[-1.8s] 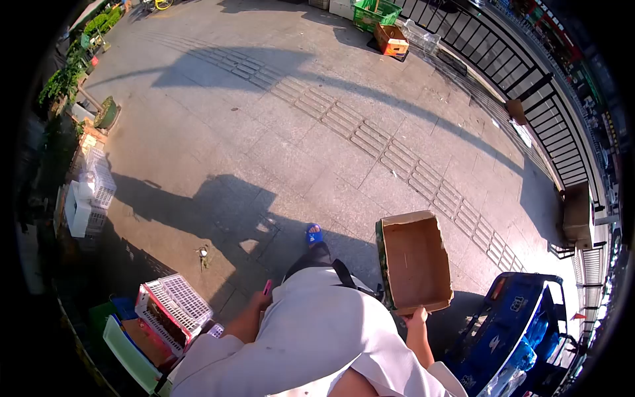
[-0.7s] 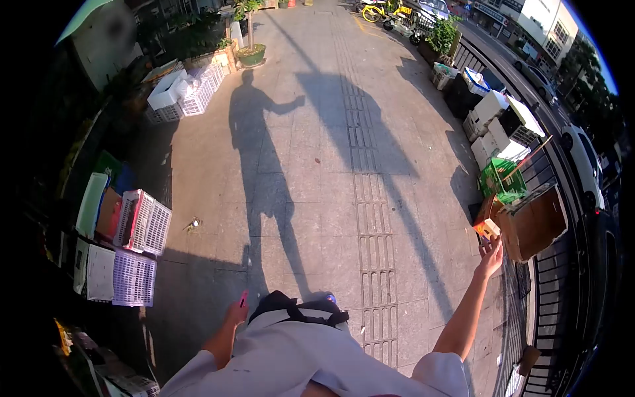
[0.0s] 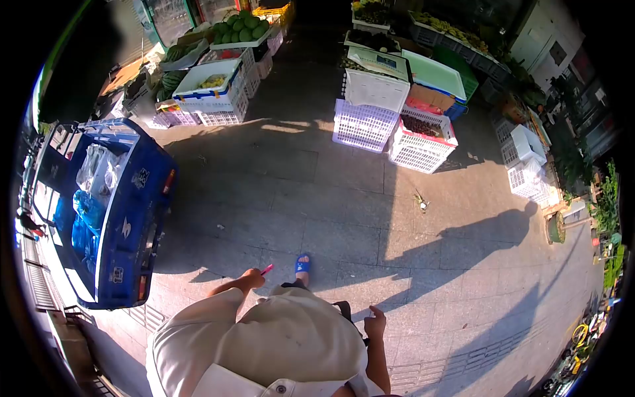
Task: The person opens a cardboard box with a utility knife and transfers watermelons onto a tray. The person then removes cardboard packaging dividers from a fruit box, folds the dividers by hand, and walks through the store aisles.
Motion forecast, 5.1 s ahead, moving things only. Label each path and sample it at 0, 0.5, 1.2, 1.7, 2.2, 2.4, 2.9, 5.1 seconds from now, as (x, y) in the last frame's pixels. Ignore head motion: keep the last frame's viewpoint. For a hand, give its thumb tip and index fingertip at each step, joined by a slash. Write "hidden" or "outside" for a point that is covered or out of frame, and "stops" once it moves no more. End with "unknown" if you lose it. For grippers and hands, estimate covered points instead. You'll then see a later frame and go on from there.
pink utility knife: (266, 270) (248, 202) (255, 145) (231, 87) (251, 45) (271, 30) (312, 6) hidden
left hand: (262, 278)/(259, 278) (250, 205)/(249, 212) (259, 145)/(259, 148) (233, 87)/(233, 91) (253, 44)/(250, 47) (268, 31)/(266, 33) (311, 8)/(310, 8) unknown
right hand: (367, 318)/(371, 306) (360, 250)/(361, 246) (328, 95)/(326, 97) (299, 74)/(299, 76) (304, 44)/(306, 46) (316, 32)/(316, 35) (314, 40)/(314, 44) unknown

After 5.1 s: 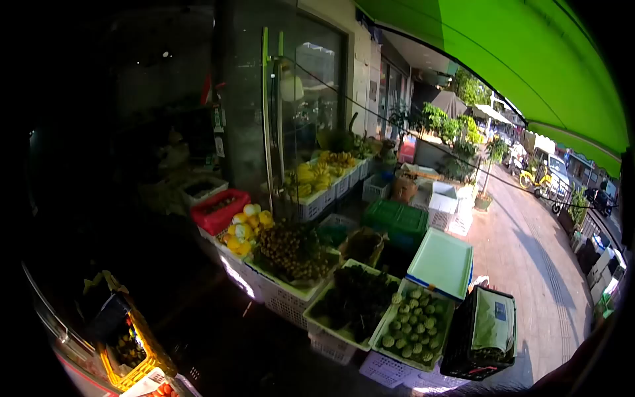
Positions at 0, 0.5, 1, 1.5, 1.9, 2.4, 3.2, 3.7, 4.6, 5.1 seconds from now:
pink utility knife: hidden outside outside (202, 369) (159, 303) (147, 275) (129, 236) (111, 185) (96, 168) (100, 176)

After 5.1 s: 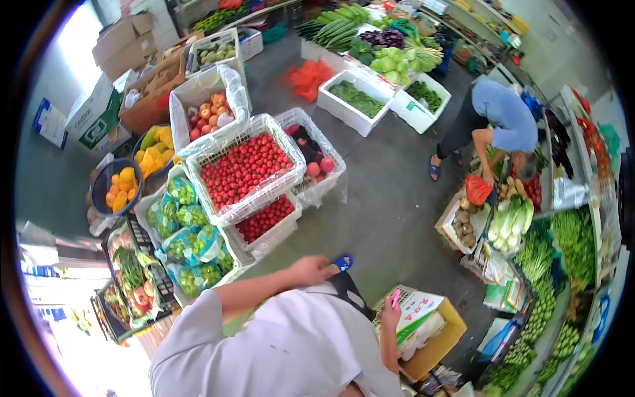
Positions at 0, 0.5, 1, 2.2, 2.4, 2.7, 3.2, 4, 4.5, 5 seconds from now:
pink utility knife: (395, 299) (431, 228) hidden (379, 69) (362, 53) (325, 37) (290, 23) (260, 8) outside hidden
cardboard divider grid: (159, 79) (159, 79) (159, 79) (159, 79) (159, 79) (159, 79) (159, 79) (162, 76) (185, 31) (219, 7)
left hand: (329, 274)/(327, 266) (322, 164)/(306, 151) (324, 133)/(301, 120) (313, 73)/(296, 69) (281, 48)/(271, 45) (243, 29)/(241, 28) (236, 37)/(235, 38) (170, 65)/(158, 67) (205, 16)/(199, 16) (231, 2)/outside
right hand: (389, 299)/(385, 304) (423, 228)/(423, 235) (426, 172)/(428, 179) (377, 71)/(381, 74) (359, 54)/(366, 57) (322, 39)/(329, 42) (289, 26)/(293, 27) (281, 18)/(285, 18) outside/(238, 6) outside/(237, 5)

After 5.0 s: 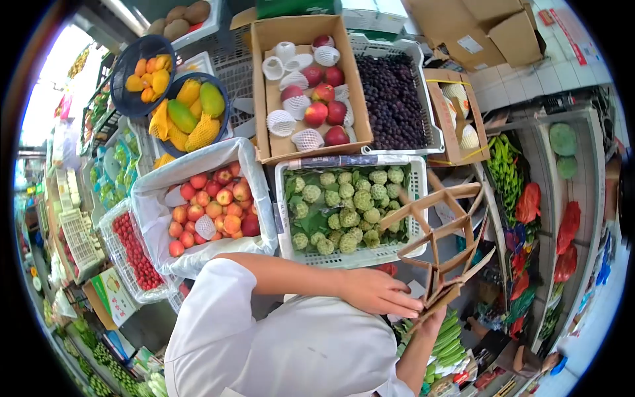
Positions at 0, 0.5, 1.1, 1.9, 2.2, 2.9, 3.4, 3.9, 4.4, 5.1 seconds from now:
pink utility knife: hidden hidden hidden hidden hidden hidden (460, 287) (461, 305) (459, 290) (431, 323)
cardboard divider grid: (443, 243) (471, 288) (469, 281) (455, 271) (452, 267) (467, 256) (453, 241) (457, 262) (443, 232) (364, 298)
bunch of white foam fruit nets: (285, 66) (285, 66) (299, 52) (315, 47) (315, 63) (387, 135) (431, 248) (436, 271) (426, 269) (358, 344)
left hand: (392, 310)/(413, 302) (301, 134)/(292, 123) (313, 57)/(288, 31) (340, 33)/(315, 26) (335, 49)/(320, 46) (410, 124)/(410, 123) (455, 255)/(462, 253) (457, 285)/(468, 280) (452, 281)/(462, 259) (414, 363)/(395, 332)
right hand: (446, 298)/(440, 277) (454, 330)/(453, 309) (457, 313)/(452, 295) (452, 301)/(445, 281) (448, 298)/(445, 281) (485, 292)/(479, 273) (457, 285)/(455, 269) (460, 312)/(450, 285) (458, 303)/(454, 272) (430, 351)/(420, 314)

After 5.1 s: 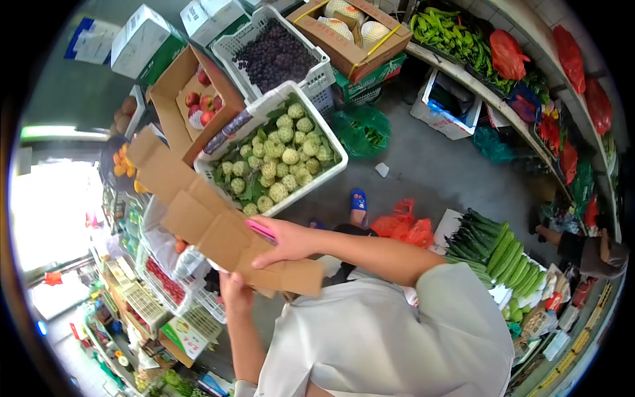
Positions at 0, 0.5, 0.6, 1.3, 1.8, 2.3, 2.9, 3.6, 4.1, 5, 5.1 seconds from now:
pink utility knife: (260, 229) (233, 326) (237, 335) (254, 333) (241, 330) (222, 341) (205, 354) (192, 371) (187, 379) stops
cardboard divider grid: (218, 223) (210, 328) (216, 339) (291, 387) (329, 378) outside outside outside outside (165, 387) (160, 384)
bunch of white foam fruit nets: (218, 266) hidden hidden hidden hidden hidden hidden hidden hidden (168, 391) (163, 387)
left hand: (233, 277)/(236, 248) (231, 345)/(227, 331) (234, 354)/(230, 342) (296, 390)/(298, 388) (333, 380)/(334, 375) outside/(274, 396) outside outside outside (169, 391)/(169, 390) (164, 388)/(164, 387)
right hand: (262, 265)/(250, 223) (234, 342)/(226, 319) (237, 348)/(233, 332) (258, 341)/(257, 333) (246, 335)/(246, 329) (228, 346)/(229, 342) (208, 357)/(208, 354) (200, 379)/(201, 378) (189, 381)/(189, 379) stops

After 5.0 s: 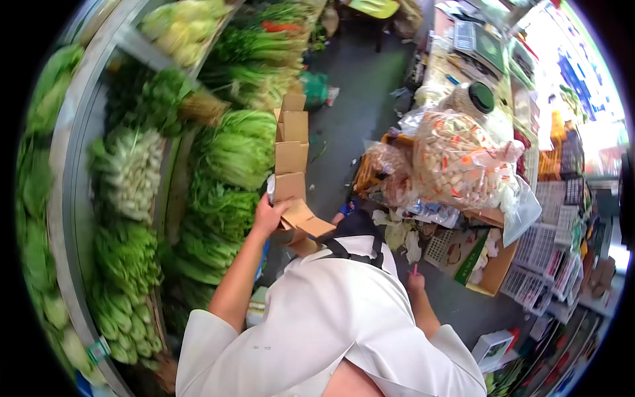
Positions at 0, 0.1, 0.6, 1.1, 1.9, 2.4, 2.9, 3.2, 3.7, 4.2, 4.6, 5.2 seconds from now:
pink utility knife: (415, 269) (401, 263) (414, 224) hidden hidden (340, 187) (343, 220) (334, 257) (321, 280) (345, 273) (341, 262) (337, 265)
cardboard divider grid: (292, 169) (304, 139) (350, 69) (329, 49) hidden hidden hidden hidden hidden hidden hidden hidden
bunch of white foam fruit nets: (271, 186) (280, 152) (332, 69) (320, 46) hidden hidden hidden hidden hidden hidden hidden hidden
left hand: (288, 201)/(281, 191) (296, 171)/(289, 162) (339, 84)/(334, 79) (325, 54)/(319, 51) (440, 62)/(437, 72) (391, 75)/(387, 75) (410, 99)/(414, 101) (369, 136)/(370, 132) (416, 258)/(415, 253) (383, 270)/(391, 265) (370, 265)/(387, 261) (373, 263)/(388, 257)
right hand: (406, 269)/(408, 275) (394, 263)/(395, 267) (406, 221)/(400, 229) (375, 209)/(371, 214) (353, 174)/(347, 178) (339, 179)/(334, 181) (346, 212)/(338, 214) (339, 252)/(332, 249) (327, 279)/(323, 270) (348, 275)/(345, 270) (345, 263)/(342, 258) (344, 265)/(339, 263)

